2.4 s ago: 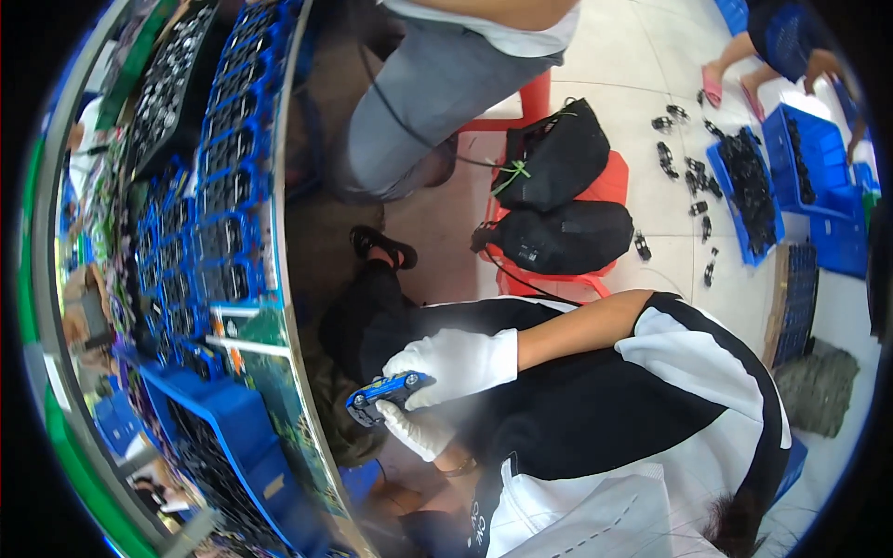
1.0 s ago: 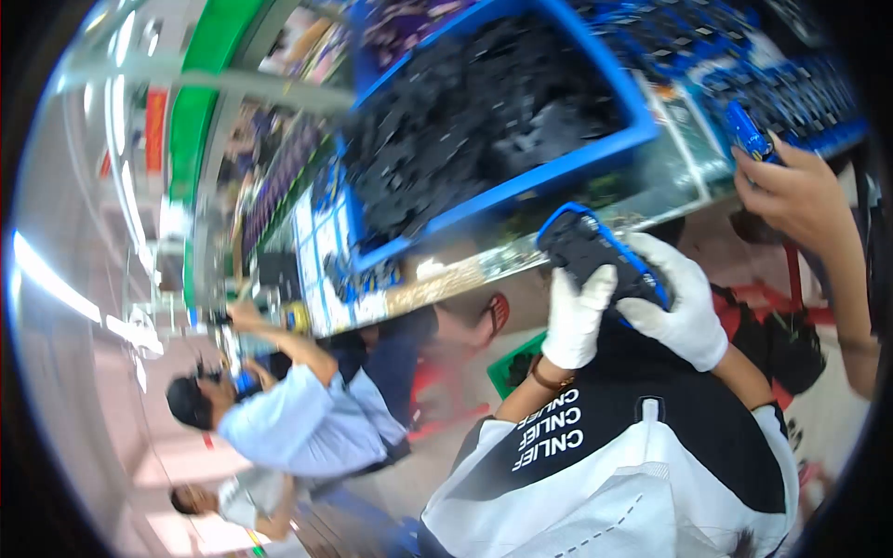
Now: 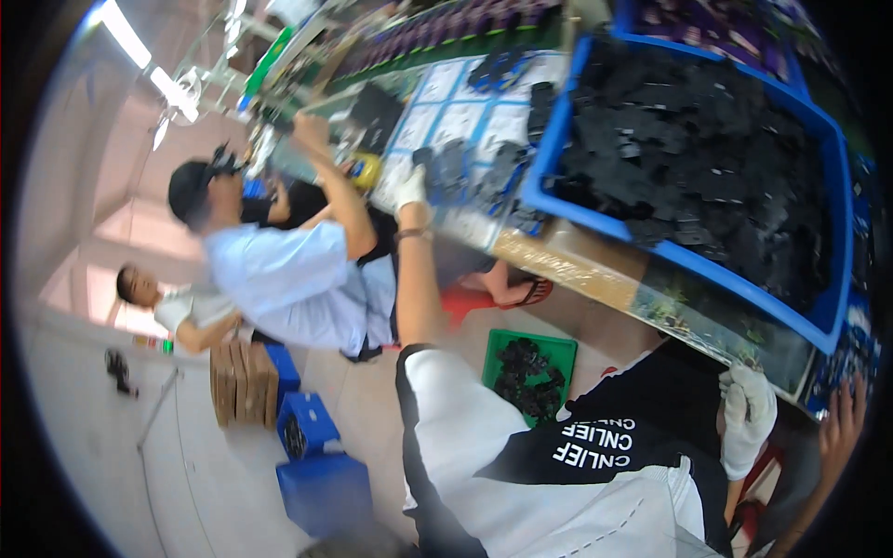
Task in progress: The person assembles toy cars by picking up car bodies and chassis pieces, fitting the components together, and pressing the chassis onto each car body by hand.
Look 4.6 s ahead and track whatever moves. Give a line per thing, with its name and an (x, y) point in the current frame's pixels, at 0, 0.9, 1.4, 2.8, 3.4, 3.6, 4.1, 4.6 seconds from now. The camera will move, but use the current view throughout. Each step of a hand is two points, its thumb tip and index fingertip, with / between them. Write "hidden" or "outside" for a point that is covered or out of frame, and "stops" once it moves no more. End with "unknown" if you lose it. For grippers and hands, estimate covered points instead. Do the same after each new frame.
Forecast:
blue toy car body: hidden (824, 371) (729, 355) (680, 338) (676, 342) (680, 342) (677, 333) (675, 313)
black plastic chassis plate: hidden hidden hidden (780, 214) (775, 236) hidden hidden hidden
left hand: (422, 170)/(411, 165) (732, 386)/(743, 372) (672, 288)/(747, 302) (625, 276)/(694, 292) (620, 282)/(688, 295) (626, 281)/(693, 295) (611, 274)/(689, 282) (609, 283)/(682, 268)
right hand: (731, 386)/(732, 372) (798, 411)/(810, 407) (744, 430)/(762, 411) (816, 213)/(807, 194) (792, 219)/(788, 206) (782, 181)/(759, 164) (769, 201)/(773, 163) (707, 368)/(727, 307)

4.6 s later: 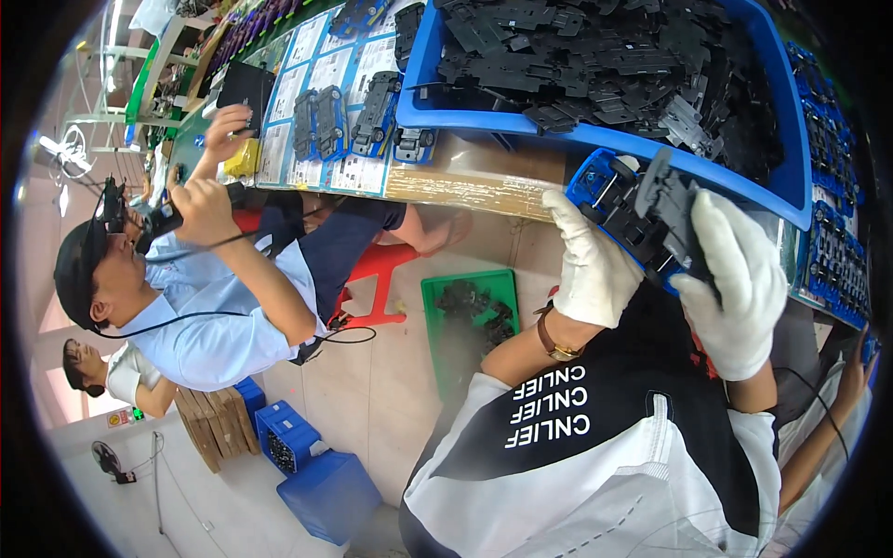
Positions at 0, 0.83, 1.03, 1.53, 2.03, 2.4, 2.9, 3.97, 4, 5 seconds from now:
black plastic chassis plate: (673, 212) (641, 232) (633, 225) (638, 234) (633, 236) (635, 238) (635, 229) (647, 233) (645, 231) (633, 242)
left hand: (540, 193)/(626, 163) (643, 217)/(625, 168) (633, 211)/(614, 159) (644, 230)/(623, 167) (646, 235)/(623, 175) (667, 249)/(635, 179) (653, 231)/(633, 178) (650, 217)/(624, 172) (648, 215)/(621, 170) (651, 245)/(626, 189)
right hand: (686, 276)/(704, 198) (689, 271)/(704, 225) (687, 287)/(699, 215) (690, 274)/(688, 221) (687, 268)/(687, 227) (695, 275)/(693, 232) (697, 261)/(685, 223) (662, 276)/(690, 219) (662, 278)/(696, 218) (686, 269)/(678, 228)

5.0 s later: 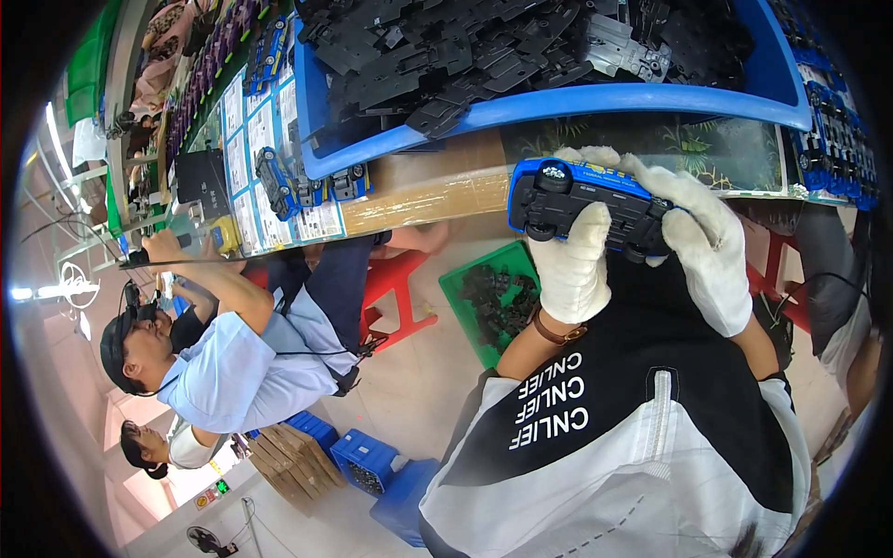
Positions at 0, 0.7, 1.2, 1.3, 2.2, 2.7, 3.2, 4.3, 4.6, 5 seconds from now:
blue toy car body: (592, 199) (535, 198) (554, 201) (559, 204) (613, 207) (616, 205) (628, 211) (625, 201) (637, 201) (634, 190)
black plastic chassis plate: (592, 212) (544, 218) (559, 215) (564, 217) (610, 209) (612, 200) (648, 187) (747, 116) (725, 39) (725, 39)
metal axle with toy wheels: hidden hidden hidden hidden hidden hidden hidden (672, 219) (690, 222) (703, 189)
left hand: (609, 215)/(566, 151) (540, 218)/(515, 159) (550, 210)/(524, 163) (548, 210)/(536, 163) (612, 195)/(597, 165) (539, 220)/(616, 166) (563, 206)/(612, 167) (551, 162)/(622, 140) (557, 165)/(633, 137) (644, 174)/(645, 142)
right hand: (669, 222)/(645, 174) (623, 214)/(600, 176) (632, 229)/(612, 182) (639, 237)/(621, 183) (662, 276)/(695, 206) (673, 267)/(695, 223) (734, 198)/(729, 180) (785, 156)/(772, 123) unknown

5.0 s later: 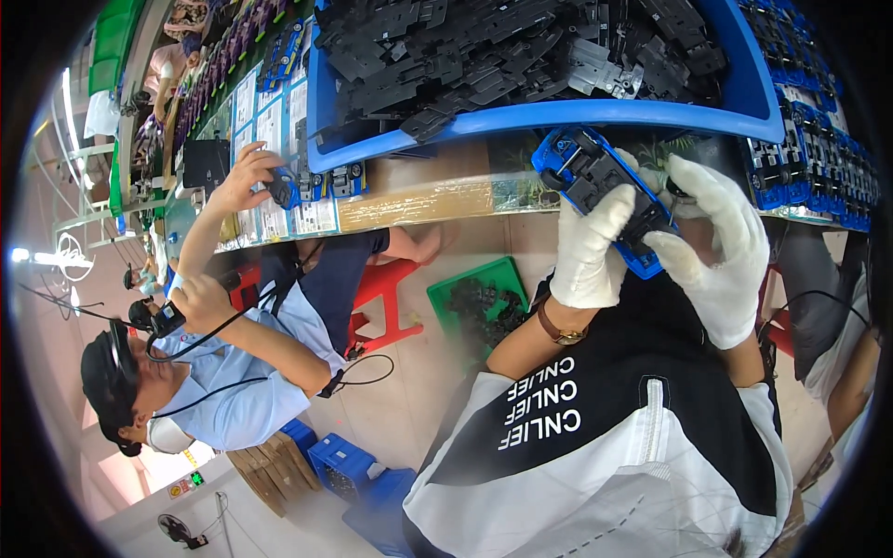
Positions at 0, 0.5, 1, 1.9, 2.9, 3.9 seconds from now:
blue toy car body: (604, 198) (599, 196) (607, 198) (591, 197) (632, 205) (635, 211)
metal axle with toy wheels: (670, 198) (692, 275) (663, 275) hidden hidden (712, 193)
left hand: (612, 182)/(618, 155) (629, 196)/(613, 154) (637, 205)/(597, 145) (612, 191)/(591, 157) (665, 219)/(643, 176) (639, 197)/(638, 172)
right hand: (654, 239)/(684, 171) (663, 324)/(694, 244) (683, 229)/(663, 210) (692, 213)/(663, 190) (664, 206)/(674, 186) (697, 210)/(705, 142)

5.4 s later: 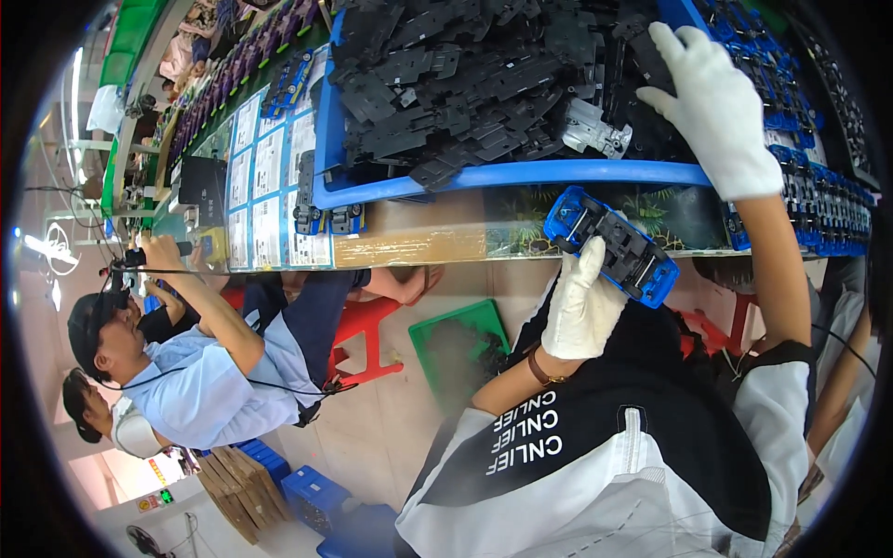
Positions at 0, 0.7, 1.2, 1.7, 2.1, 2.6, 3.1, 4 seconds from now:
blue toy car body: (611, 247) (591, 253) (587, 237) (591, 242) (583, 246) (589, 245) (609, 249) (621, 255)
black plastic chassis plate: (647, 56) (694, 168) (623, 244) (597, 240) (588, 249) (591, 249) (601, 261) (633, 256)
left hand: (589, 242)/(608, 212) (604, 244)/(591, 212) (601, 247)/(593, 205) (546, 252)/(597, 213) (572, 233)/(588, 212) (579, 236)/(584, 210) (620, 253)/(602, 207) (560, 242)/(619, 213)
right hand: (661, 72)/(665, 30) (698, 212)/(691, 144) (637, 285)/(645, 230) (611, 280)/(613, 232) (641, 275)/(650, 224) (629, 286)/(634, 231) (649, 288)/(657, 241) (638, 287)/(671, 255)

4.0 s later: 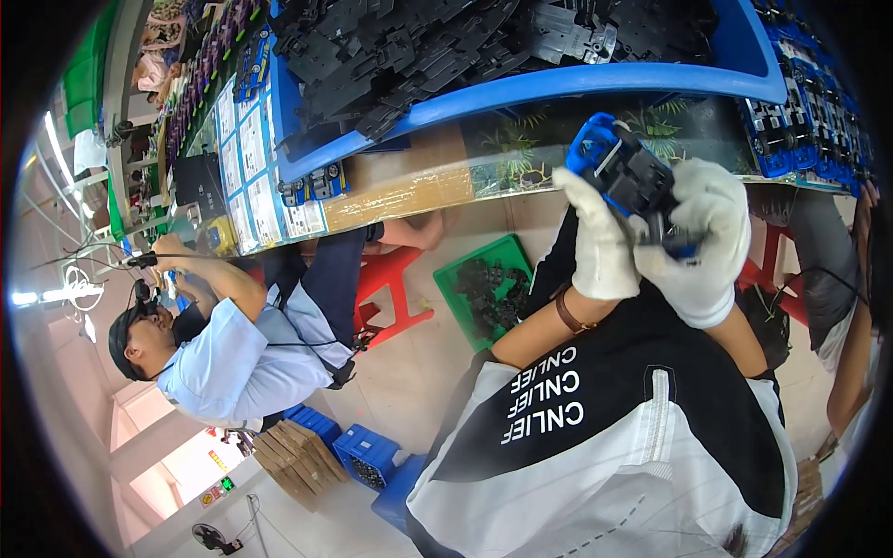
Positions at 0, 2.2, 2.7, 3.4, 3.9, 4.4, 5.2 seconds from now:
blue toy car body: (625, 184) (674, 161) (661, 192) (654, 205) (650, 204) (614, 269) (441, 289)
black plastic chassis plate: (642, 184) (712, 175) (694, 197) (668, 225) (683, 219) (691, 216) (654, 222)
left hand: (547, 175)/(620, 135) (621, 171)/(673, 136) (586, 141)/(670, 146) (611, 163)/(656, 158) (602, 178)/(637, 141) (569, 224)/(638, 227) (398, 296)/(429, 265)
right hand: (649, 222)/(683, 184) (684, 192)/(725, 154) unknown

